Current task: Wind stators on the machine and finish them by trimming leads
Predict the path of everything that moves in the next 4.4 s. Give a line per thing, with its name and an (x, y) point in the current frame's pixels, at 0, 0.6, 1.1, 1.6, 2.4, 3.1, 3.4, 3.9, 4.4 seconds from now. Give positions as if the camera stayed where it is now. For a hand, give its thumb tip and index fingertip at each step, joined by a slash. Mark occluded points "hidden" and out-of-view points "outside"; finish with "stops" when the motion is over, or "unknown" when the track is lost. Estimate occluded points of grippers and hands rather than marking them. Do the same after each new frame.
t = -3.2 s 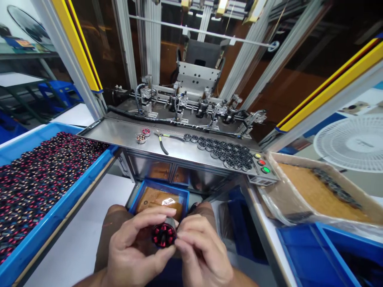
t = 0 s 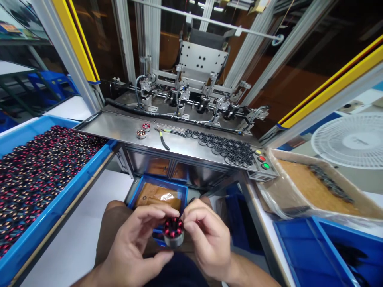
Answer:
stator with red windings: (174, 231) (177, 232) (174, 229) (180, 216) (185, 230) (187, 221) (186, 215) (175, 203) (183, 213)
left hand: (169, 249)/(164, 214) (175, 239)/(180, 225) (166, 248)/(167, 211) (174, 226)/(181, 213) (167, 232)/(175, 209) (180, 232)/(173, 201) (177, 222)/(177, 203) (173, 217)/(169, 203) (180, 236)/(175, 192)
right hand: (187, 221)/(184, 230) (190, 257)/(198, 214) (191, 229)/(189, 231) (199, 221)/(197, 228) (201, 219)/(200, 227) (202, 213)/(201, 219) (204, 211)/(202, 218) (187, 218)/(178, 226) (180, 225)/(185, 204)

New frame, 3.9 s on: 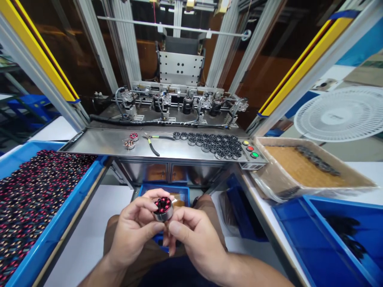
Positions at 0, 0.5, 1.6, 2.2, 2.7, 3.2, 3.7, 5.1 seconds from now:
stator with red windings: (163, 209) (172, 217) (169, 217) (159, 228) (130, 223) (108, 215) (117, 215) (143, 215)
green and black cutting pliers: (150, 140) (150, 140) (150, 140) (150, 140) (150, 140) (149, 140) (167, 137) (167, 241)
left hand: (163, 223)/(156, 210) (171, 241)/(164, 198) (165, 221)/(172, 206) (156, 239)/(163, 224) (133, 233)/(130, 215) (101, 215)/(105, 207) (113, 216)/(117, 202) (144, 222)/(140, 204)
right hand: (173, 222)/(169, 231) (171, 230)/(173, 208) (183, 248)/(188, 225) (177, 242)/(178, 218) (155, 179)/(157, 171) (147, 149)/(152, 137) (168, 138)/(163, 142) (174, 257)/(158, 227)

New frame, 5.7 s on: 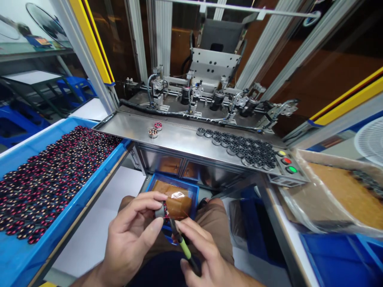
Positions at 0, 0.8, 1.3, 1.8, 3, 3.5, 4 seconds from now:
stator with red windings: (162, 210) (165, 221) (163, 218) (163, 215) (162, 214) (150, 206) (22, 216)
green and black cutting pliers: (182, 242) (183, 240) (196, 222) (196, 256) (200, 234) (182, 155) (176, 128)
left hand: (159, 217)/(161, 208) (161, 226)/(166, 218) (157, 226)/(158, 210) (158, 220)/(168, 213) (154, 220)/(166, 215) (143, 208)/(132, 191) (45, 210)/(36, 195)
right hand: (192, 262)/(177, 223) (189, 258)/(177, 218) (197, 243)/(188, 207) outside/(186, 240) (210, 278)/(200, 223) unknown

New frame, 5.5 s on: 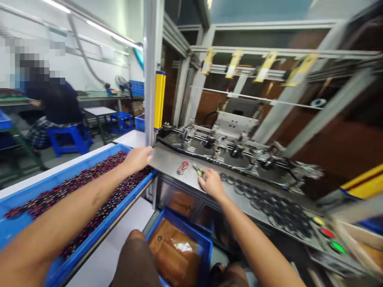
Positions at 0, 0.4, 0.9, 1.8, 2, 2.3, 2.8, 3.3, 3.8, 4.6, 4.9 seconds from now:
stator with copper windings: (181, 170) (183, 173) (179, 192) (195, 256) (194, 253) (200, 266) (199, 273) (199, 271) (196, 273) (195, 278) (191, 270)
green and black cutting pliers: (200, 173) (204, 177) (205, 173) (207, 178) stops
left hand: (154, 155)/(152, 151) (188, 176)/(188, 167) (184, 198)/(176, 178) (198, 265)/(198, 229) (199, 265)/(194, 223) (203, 281)/(205, 236) (203, 283)/(200, 239) (205, 284)/(206, 248) (207, 284)/(204, 251) (202, 286)/(208, 263) (200, 281)/(201, 254)
right hand: (199, 176)/(201, 172) (202, 177)/(205, 174) (201, 178)/(202, 172) outside outside (222, 266)/(221, 283) outside (228, 276)/outside (221, 286)/(222, 286) (225, 259)/(220, 268) (218, 282)/outside

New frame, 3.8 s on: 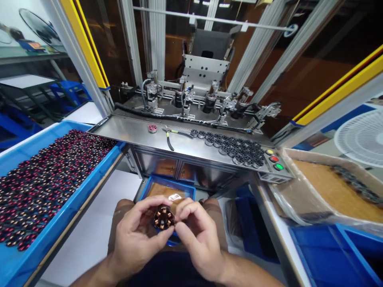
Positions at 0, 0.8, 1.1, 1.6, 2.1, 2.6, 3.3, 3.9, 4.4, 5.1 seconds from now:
stator with copper windings: (163, 218) (163, 222) (158, 218) (161, 224) (161, 224) (164, 227) (168, 225) (169, 218) (170, 212) (173, 218)
left hand: (170, 225)/(163, 201) (166, 227)/(166, 210) (164, 224)/(159, 204) (165, 228)/(165, 210) (165, 228)/(166, 209) (171, 242)/(172, 212) (175, 239)/(166, 211) (166, 230)/(173, 210) (153, 231)/(168, 209) (169, 231)/(174, 214)
right hand: (178, 224)/(181, 223) (184, 201)/(181, 209) (176, 222)/(177, 227) (181, 219)/(180, 227) (178, 223)/(177, 227) (176, 254)/(173, 221) (187, 235)/(182, 231) (187, 222)/(181, 225) (187, 214)/(182, 223) (191, 225)/(186, 230)

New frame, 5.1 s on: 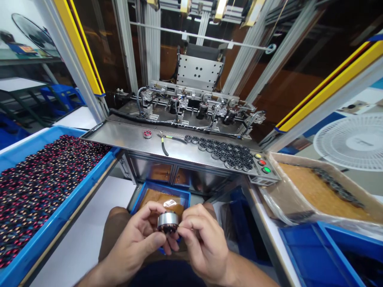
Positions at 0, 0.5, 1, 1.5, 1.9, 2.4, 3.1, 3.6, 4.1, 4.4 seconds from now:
stator with copper windings: (168, 222) (168, 225) (166, 226) (169, 238) (168, 229) (169, 226) (168, 228) (170, 218) (177, 221) (177, 220)
left hand: (163, 235)/(168, 218) (165, 235)/(161, 211) (159, 235)/(158, 212) (162, 212)/(181, 237) (170, 242)/(178, 217) (167, 251)/(169, 213) (156, 236)/(159, 207) (164, 239)/(161, 209) (174, 225)/(180, 211) (176, 233)/(172, 201)
right hand: (184, 227)/(180, 232) (176, 212)/(175, 225) (175, 211)/(175, 225) (183, 239)/(178, 239) (185, 251)/(198, 207) (185, 226)/(181, 228) (190, 219)/(187, 228) (192, 211)/(192, 223) (194, 211)/(193, 222) (191, 212)/(190, 219)

